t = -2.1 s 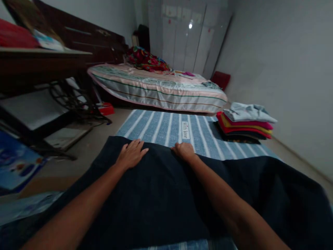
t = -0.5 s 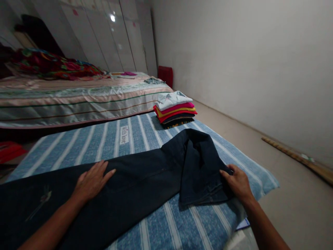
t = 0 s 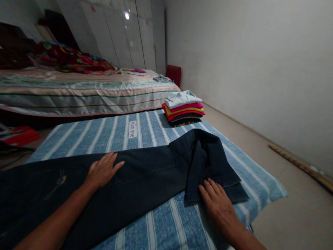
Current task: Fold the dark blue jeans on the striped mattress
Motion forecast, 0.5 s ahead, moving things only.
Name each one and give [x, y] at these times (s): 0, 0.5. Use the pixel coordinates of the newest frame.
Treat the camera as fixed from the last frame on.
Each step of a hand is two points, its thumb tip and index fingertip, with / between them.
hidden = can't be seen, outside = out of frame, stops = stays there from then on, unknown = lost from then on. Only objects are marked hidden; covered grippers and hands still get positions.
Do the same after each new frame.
right hand: [209, 200]/[199, 188] [258, 143]/[252, 141]

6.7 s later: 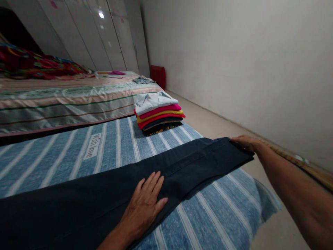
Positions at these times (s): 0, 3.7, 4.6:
dark blue jeans: [114, 201] outside outside
right hand: [228, 140]/[231, 144] outside outside/[126, 218]

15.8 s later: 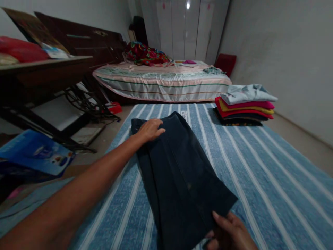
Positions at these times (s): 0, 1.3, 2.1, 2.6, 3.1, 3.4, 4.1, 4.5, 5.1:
dark blue jeans: [180, 177] [177, 179] [175, 177] [173, 165] [173, 164] [174, 167] [175, 167] [176, 169] [178, 169]
left hand: [164, 130]/[162, 124] [169, 246]/[165, 235] [165, 238]/[160, 224] [191, 196]/[193, 182] [195, 194]/[194, 182] [196, 195]/[195, 182] [198, 195]/[195, 181] [203, 189]/[198, 179] [194, 176]/[196, 174]
right hand: [213, 213]/[208, 216] [216, 182]/[222, 190] [209, 180]/[211, 181] [203, 189]/[201, 187] [212, 177]/[210, 168] [225, 197]/[214, 169] [220, 198]/[211, 173] [219, 194]/[209, 169] [218, 195]/[202, 167]

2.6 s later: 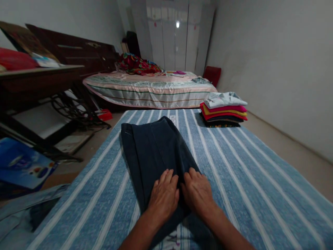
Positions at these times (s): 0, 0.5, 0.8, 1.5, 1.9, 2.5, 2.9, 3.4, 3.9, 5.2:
dark blue jeans: [159, 163] [159, 162] [160, 164] [161, 165] [161, 165] [163, 166] [163, 165] [162, 166] [160, 164] [162, 169]
left hand: [175, 190]/[178, 178] [179, 188]/[179, 178] [180, 188]/[179, 178] [181, 188]/[180, 177] [185, 182]/[182, 175] [179, 172]/[181, 171] [181, 174]/[181, 171] [187, 179]/[183, 171] [189, 184]/[188, 172] [174, 234]/[172, 208]
right hand: [186, 183]/[184, 182] [192, 170]/[193, 164] [201, 184]/[196, 165] [198, 187]/[193, 168] [196, 182]/[190, 164] [194, 183]/[185, 162] [194, 183]/[188, 166] [202, 181]/[204, 165] [195, 185]/[191, 174] [191, 226]/[184, 208]

